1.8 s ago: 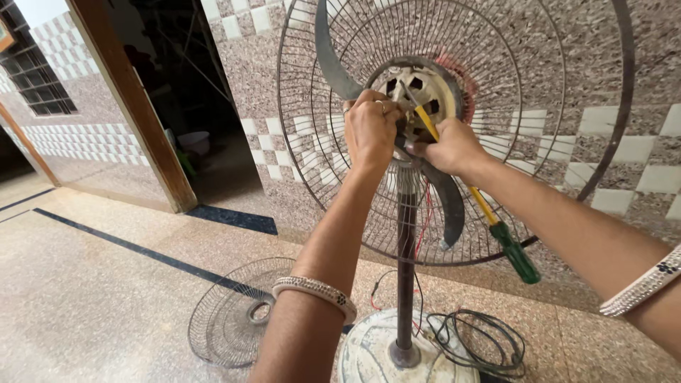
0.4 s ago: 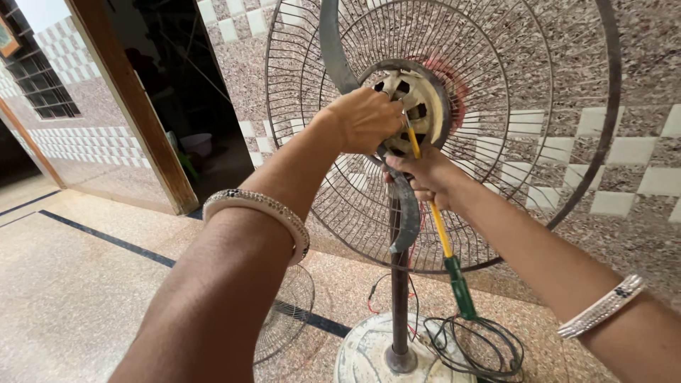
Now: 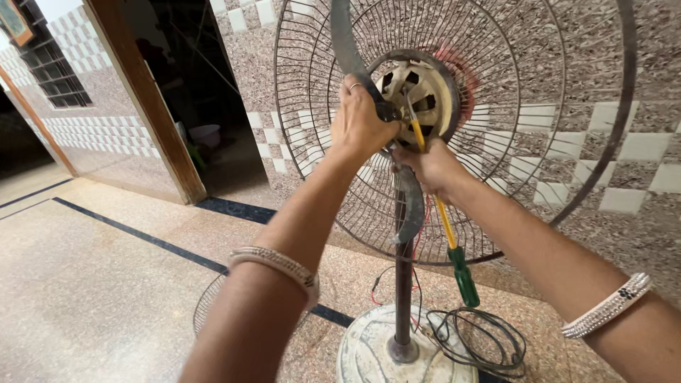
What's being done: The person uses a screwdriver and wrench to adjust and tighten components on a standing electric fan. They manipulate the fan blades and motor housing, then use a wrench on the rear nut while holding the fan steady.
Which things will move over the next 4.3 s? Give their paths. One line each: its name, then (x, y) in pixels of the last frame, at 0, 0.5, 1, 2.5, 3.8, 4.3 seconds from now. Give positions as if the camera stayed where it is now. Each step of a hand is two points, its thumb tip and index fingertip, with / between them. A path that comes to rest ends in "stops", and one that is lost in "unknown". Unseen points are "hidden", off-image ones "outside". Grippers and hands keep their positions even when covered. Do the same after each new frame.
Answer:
yellow screwdriver with green handle: (438, 202) (464, 182) (544, 142) (555, 125) (525, 172) (558, 118)
left hand: (391, 129)/(356, 90) (405, 137)/(375, 119) (399, 140)/(376, 117) (406, 141)/(368, 103) (402, 141)/(366, 111) (409, 140)/(370, 116)
right hand: (394, 150)/(392, 153) (409, 115)/(426, 117) (439, 121)/(449, 123) (450, 129)/(457, 137) (429, 128)/(427, 154) (433, 127)/(429, 120)

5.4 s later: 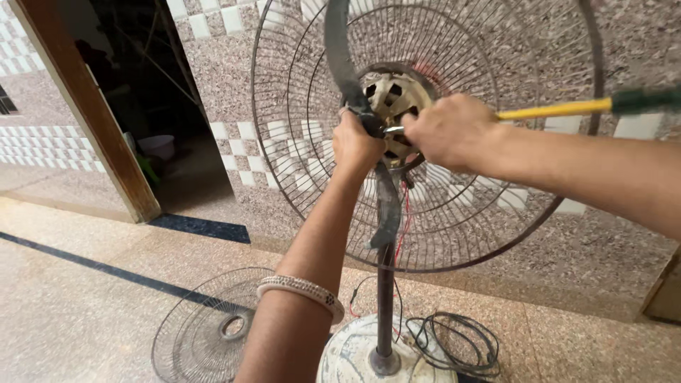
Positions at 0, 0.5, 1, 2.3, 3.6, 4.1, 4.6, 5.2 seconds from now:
yellow screwdriver with green handle: (537, 112) (546, 126) hidden (539, 96) (543, 268) (563, 305) outside outside
dark two-bladed fan propeller: (369, 122) (368, 123) (368, 122) (372, 125) (382, 136) (407, 99) (407, 99) hidden
left hand: (385, 142)/(353, 120) (384, 142)/(352, 119) (379, 142)/(351, 116) (380, 150)/(345, 113) (440, 183)/(402, 147) (471, 219)/(440, 180) (527, 319)/(485, 280) (558, 368)/(520, 328)
right hand: (425, 124)/(433, 127) (403, 131)/(405, 130) (393, 133)/(403, 153) (421, 130)/(427, 123) (450, 169)/(441, 169) (472, 218)/(474, 219) (534, 331)/(538, 323) outside/(573, 381)

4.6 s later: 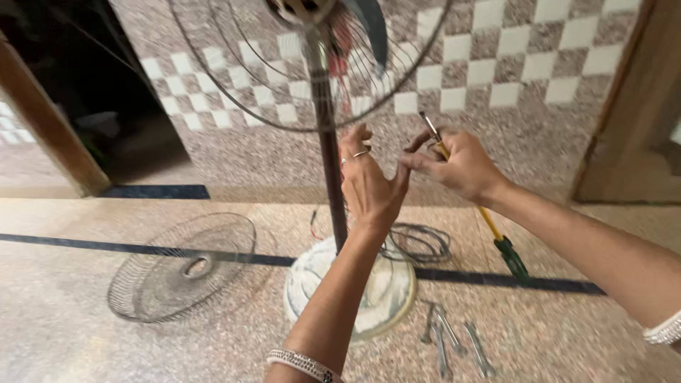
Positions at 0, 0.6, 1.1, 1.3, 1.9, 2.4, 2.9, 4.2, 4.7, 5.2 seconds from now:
yellow screwdriver with green handle: (476, 200) (488, 235) (489, 240) (489, 252) (490, 280) (476, 303) (476, 316) (509, 329) stops
small dark wrench: (428, 322) (428, 322) (428, 322) (428, 322) (428, 322) hidden hidden (444, 319) (471, 316) (491, 319)
left hand: (402, 156)/(361, 124) (430, 194)/(395, 162) (441, 224)/(417, 191) (443, 241)/(422, 211) (451, 316)/(446, 283) (455, 344)/(445, 312) (434, 346)/(428, 328) (427, 335)/(424, 316) (445, 330)/(445, 317) (456, 337)/(458, 322)
right hand: (405, 161)/(412, 159) (449, 209)/(441, 200) (470, 235)/(448, 221) (457, 244)/(438, 232) (489, 330)/(485, 327) (476, 349)/(476, 343) (484, 360)/(490, 355) (459, 328)/(442, 319) (471, 323)/(462, 317) (512, 338)/(488, 325)

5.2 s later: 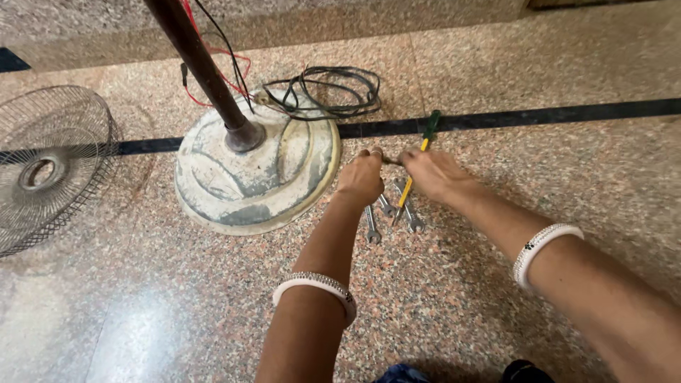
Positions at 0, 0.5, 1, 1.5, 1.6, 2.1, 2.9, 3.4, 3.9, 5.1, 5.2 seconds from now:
silver open-ended wrench: (408, 206) (408, 206) (408, 206) (415, 197) (415, 197) hidden hidden (402, 152) (419, 73) hidden hidden
left hand: (372, 180)/(375, 162) (374, 181)/(374, 171) (378, 187)/(374, 166) (386, 189)/(382, 171) (386, 189)/(383, 172) (382, 190)/(381, 180) (399, 193)/(395, 182) (392, 183)/(387, 168) (385, 132)/(389, 123) unknown
right hand: (431, 169)/(408, 159) (409, 173)/(404, 160) (418, 181)/(409, 171) (415, 194)/(419, 188) (414, 192)/(411, 184) (396, 203)/(404, 207) (402, 191)/(415, 196) (396, 166)/(395, 170) (416, 109)/(418, 108) unknown

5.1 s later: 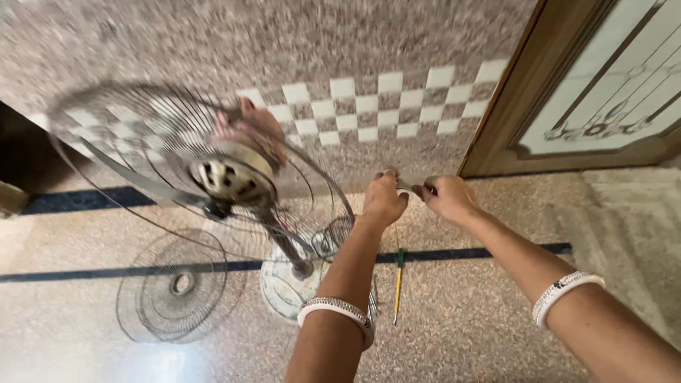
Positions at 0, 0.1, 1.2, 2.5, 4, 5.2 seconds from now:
silver open-ended wrench: (410, 188) (414, 175) (411, 86) (251, 52) (199, 136) (199, 138)
standing fan with wire rear guard: (229, 179) (229, 179) (229, 179) (229, 179) (202, 122) (204, 117)
left hand: (404, 197)/(396, 175) (404, 183)/(396, 159) (395, 91)/(385, 69) (244, 61)/(225, 46) (186, 114)/(171, 109) (164, 110)/(117, 71)
right hand: (416, 190)/(423, 198) (419, 178)/(427, 189) (417, 91)/(419, 99) (256, 47)/(258, 53) (206, 132)/(205, 136) (206, 131)/(202, 140)

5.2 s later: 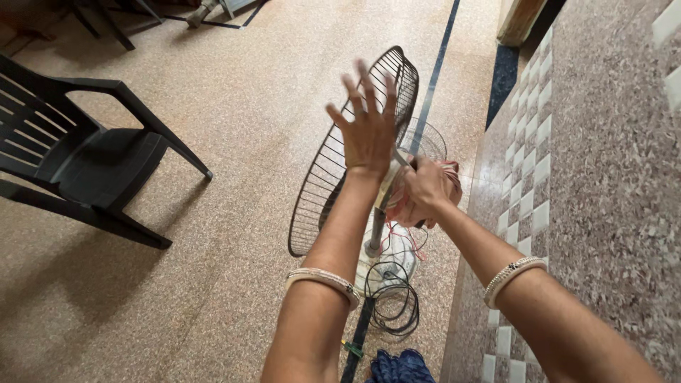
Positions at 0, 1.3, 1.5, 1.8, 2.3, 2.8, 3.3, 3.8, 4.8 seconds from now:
silver open-ended wrench: (404, 162) (396, 158) (397, 160) (392, 159) (383, 161) (404, 152) (411, 144) (412, 139) (402, 148)
standing fan with wire rear guard: (367, 162) (359, 155) stops
left hand: (381, 123)/(383, 73) (378, 125)/(355, 66) (375, 120)/(362, 72) (374, 105)/(381, 72) (377, 128)/(385, 102) (375, 125)/(366, 116) (378, 125)/(367, 120) (393, 153)/(379, 158) (398, 157)/(375, 152)
right hand: (412, 168)/(407, 165) (404, 161)/(409, 170) (400, 162)/(407, 171) (401, 160)/(398, 165) (377, 159)/(381, 154) (397, 155)/(393, 156) (403, 139)/(403, 146) (400, 138)/(398, 143) (396, 149)/(405, 152)

